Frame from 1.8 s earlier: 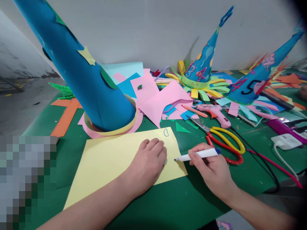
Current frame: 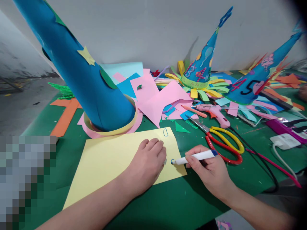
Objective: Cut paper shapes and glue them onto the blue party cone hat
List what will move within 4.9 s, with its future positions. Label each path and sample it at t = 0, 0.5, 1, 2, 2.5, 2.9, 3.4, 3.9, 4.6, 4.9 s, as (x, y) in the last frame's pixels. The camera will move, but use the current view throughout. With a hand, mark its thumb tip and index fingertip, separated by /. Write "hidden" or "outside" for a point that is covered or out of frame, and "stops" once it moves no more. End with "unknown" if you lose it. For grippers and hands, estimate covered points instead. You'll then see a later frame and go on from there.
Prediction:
white marker with blue end: (194, 158) (194, 159) (195, 160) (197, 161) (198, 160) (197, 160) (198, 160) (198, 160) (201, 148) (199, 150)
right hand: (188, 158)/(187, 159) (187, 159)/(187, 162) (188, 160)/(189, 165) (188, 159)/(192, 167) (189, 157)/(194, 166) (189, 157)/(195, 165) (190, 156)/(195, 165) (190, 156)/(195, 164) (195, 147)/(194, 151) (192, 148)/(195, 154)

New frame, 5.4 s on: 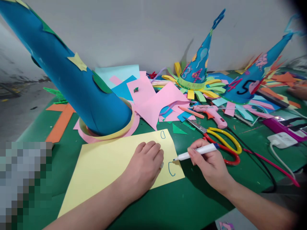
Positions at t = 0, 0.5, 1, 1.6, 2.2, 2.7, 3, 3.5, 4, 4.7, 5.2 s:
white marker with blue end: (196, 153) (195, 153) (194, 154) (193, 154) (193, 155) (195, 153) (196, 155) (197, 161) (196, 162) (198, 156) (195, 155)
right hand: (190, 150)/(192, 156) (188, 152)/(190, 157) (187, 153)/(189, 157) (185, 154)/(187, 158) (185, 154)/(187, 157) (188, 151)/(190, 156) (189, 154)/(193, 160) (189, 159)/(194, 166) (187, 161)/(192, 167) (190, 154)/(193, 161) (188, 155)/(188, 158)

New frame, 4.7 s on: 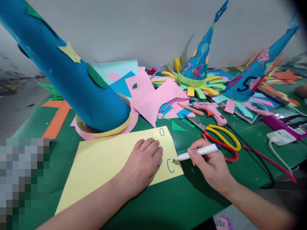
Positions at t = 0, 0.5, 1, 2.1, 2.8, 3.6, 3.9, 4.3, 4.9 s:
right hand: (189, 151)/(192, 158) (187, 152)/(187, 155) (187, 152)/(187, 155) (186, 153)/(186, 155) (186, 153)/(186, 155) (186, 151)/(187, 155) (186, 152)/(187, 155) (186, 153)/(187, 157) (185, 154)/(188, 159)

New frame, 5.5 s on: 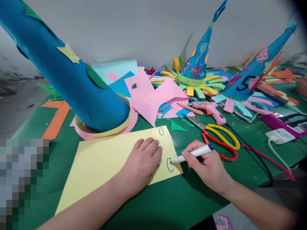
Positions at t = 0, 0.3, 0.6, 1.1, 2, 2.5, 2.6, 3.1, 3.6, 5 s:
white marker with blue end: (192, 154) (192, 155) (192, 156) (192, 157) (193, 158) (194, 157) (195, 155) (207, 142) (207, 141) (174, 148)
left hand: (158, 157)/(163, 153) (158, 156)/(163, 152) (158, 156)/(163, 152) (158, 157)/(162, 153) (158, 157)/(163, 153) (157, 157)/(162, 154) (157, 157)/(162, 153) (157, 157)/(162, 151) (155, 152)/(162, 145) (150, 145)/(156, 137)
right hand: (183, 154)/(186, 159) (184, 154)/(187, 160) (183, 155)/(187, 160) (183, 156)/(187, 160) (183, 156)/(189, 161) (184, 155)/(190, 161) (186, 153)/(192, 159) (202, 140)/(199, 139) (205, 138)/(197, 137) (176, 146)/(173, 149)

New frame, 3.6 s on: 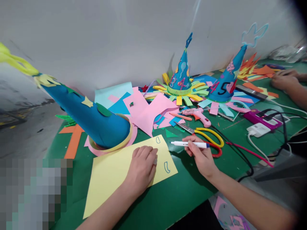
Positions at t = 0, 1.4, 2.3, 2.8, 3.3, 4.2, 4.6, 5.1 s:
white marker with blue end: (191, 144) (166, 154) (184, 132) (170, 135) stops
yellow paper sheet: (129, 171) (129, 171) (129, 171) (129, 171) (128, 172) (121, 177) (109, 181) (109, 184)
left hand: (153, 158)/(159, 152) (149, 154)/(153, 146) (151, 156)/(147, 142) (154, 158)/(155, 151) (151, 158)/(154, 149) unknown
right hand: (189, 142)/(184, 142) (166, 152)/(165, 154) (182, 135)/(180, 132) (177, 150)/(173, 143) (169, 155)/(168, 143) (174, 153)/(171, 157) (172, 158)/(165, 158) (201, 121)/(199, 117)

